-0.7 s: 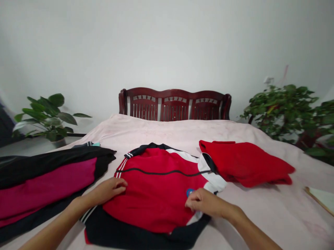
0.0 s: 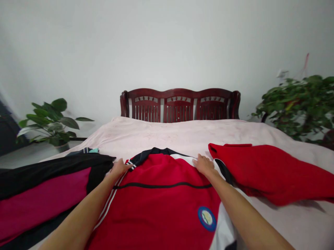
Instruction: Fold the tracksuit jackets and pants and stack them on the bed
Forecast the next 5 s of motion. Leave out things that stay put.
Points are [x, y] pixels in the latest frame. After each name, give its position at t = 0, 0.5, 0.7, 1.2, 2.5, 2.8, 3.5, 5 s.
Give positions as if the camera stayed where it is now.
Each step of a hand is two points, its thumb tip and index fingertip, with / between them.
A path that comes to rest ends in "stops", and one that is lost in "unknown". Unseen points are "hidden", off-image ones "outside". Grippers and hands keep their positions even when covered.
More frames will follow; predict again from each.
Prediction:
red, navy and white tracksuit jacket: [159, 201] [157, 194] [157, 196] [159, 198] [162, 200] [164, 186] [161, 185] [153, 199]
right hand: [194, 160]/[198, 158] [195, 149]/[196, 150] [186, 161]/[188, 155] [200, 180]/[199, 170] outside/[157, 246] unknown

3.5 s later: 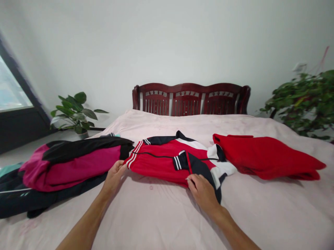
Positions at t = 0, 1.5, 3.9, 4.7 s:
red, navy and white tracksuit jacket: [173, 161] [168, 169] [173, 171] [173, 177]
right hand: [190, 178]/[188, 182] [203, 208]/[198, 210] [238, 176]/[233, 171] [226, 195]/[215, 183]

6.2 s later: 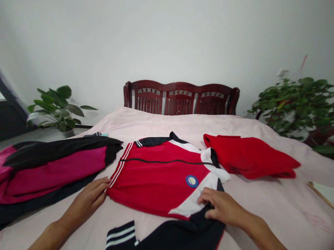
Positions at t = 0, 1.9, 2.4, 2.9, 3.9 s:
red, navy and white tracksuit jacket: [165, 179] [168, 171] [168, 170] [169, 169] [169, 165]
right hand: [210, 210]/[201, 206] [225, 199]/[209, 187] [217, 180]/[209, 173] [216, 168]/[209, 162] [222, 178]/[215, 168]

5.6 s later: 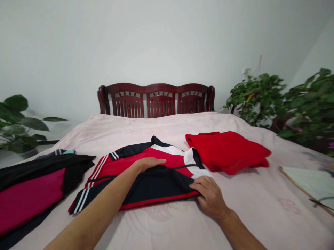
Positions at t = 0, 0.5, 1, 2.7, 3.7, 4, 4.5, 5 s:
red, navy and white tracksuit jacket: [151, 175] [148, 176] [144, 177] [150, 174] stops
right hand: [200, 190]/[190, 186] [206, 182]/[198, 173] [208, 181]/[198, 172] [191, 176]/[195, 181] [164, 177]/[165, 166] [178, 174]/[179, 166] [192, 184]/[194, 174] [197, 185]/[199, 179]

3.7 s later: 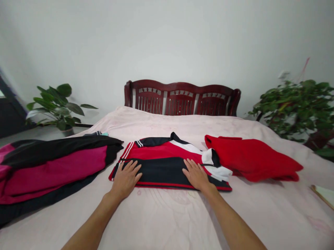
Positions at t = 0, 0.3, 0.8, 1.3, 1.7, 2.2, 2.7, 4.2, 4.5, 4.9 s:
red, navy and white tracksuit jacket: [167, 163] [167, 163] [167, 163] [167, 163] [167, 163] [171, 164] [171, 165] [168, 186] [168, 186] [165, 182]
left hand: [141, 174]/[143, 166] [129, 169]/[129, 160] [128, 169]/[127, 160] [128, 168]/[127, 160] [128, 168]/[127, 160] [125, 161]/[120, 159] [131, 159]/[126, 162] [137, 170]/[139, 162] [139, 159]/[140, 152] [137, 151]/[139, 149]
right hand: [184, 170]/[184, 161] [197, 170]/[197, 163] [211, 181]/[213, 173] [217, 183]/[218, 178] [221, 183]/[223, 179] [223, 175]/[229, 178] unknown

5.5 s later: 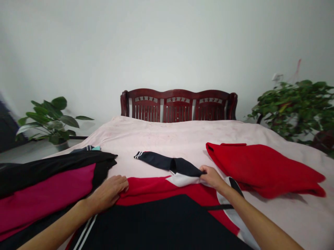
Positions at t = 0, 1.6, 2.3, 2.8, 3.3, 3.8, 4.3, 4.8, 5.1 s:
red, navy and white tracksuit jacket: [161, 212] [167, 214] [166, 221] [166, 221] [166, 219] [168, 220] [167, 220] stops
right hand: [201, 175]/[200, 174] [190, 184]/[184, 185] [189, 187]/[185, 184] [191, 193]/[189, 191] [188, 187]/[187, 184] [193, 170]/[194, 173] [197, 173]/[199, 175] [193, 191]/[189, 179] [183, 197]/[180, 182]

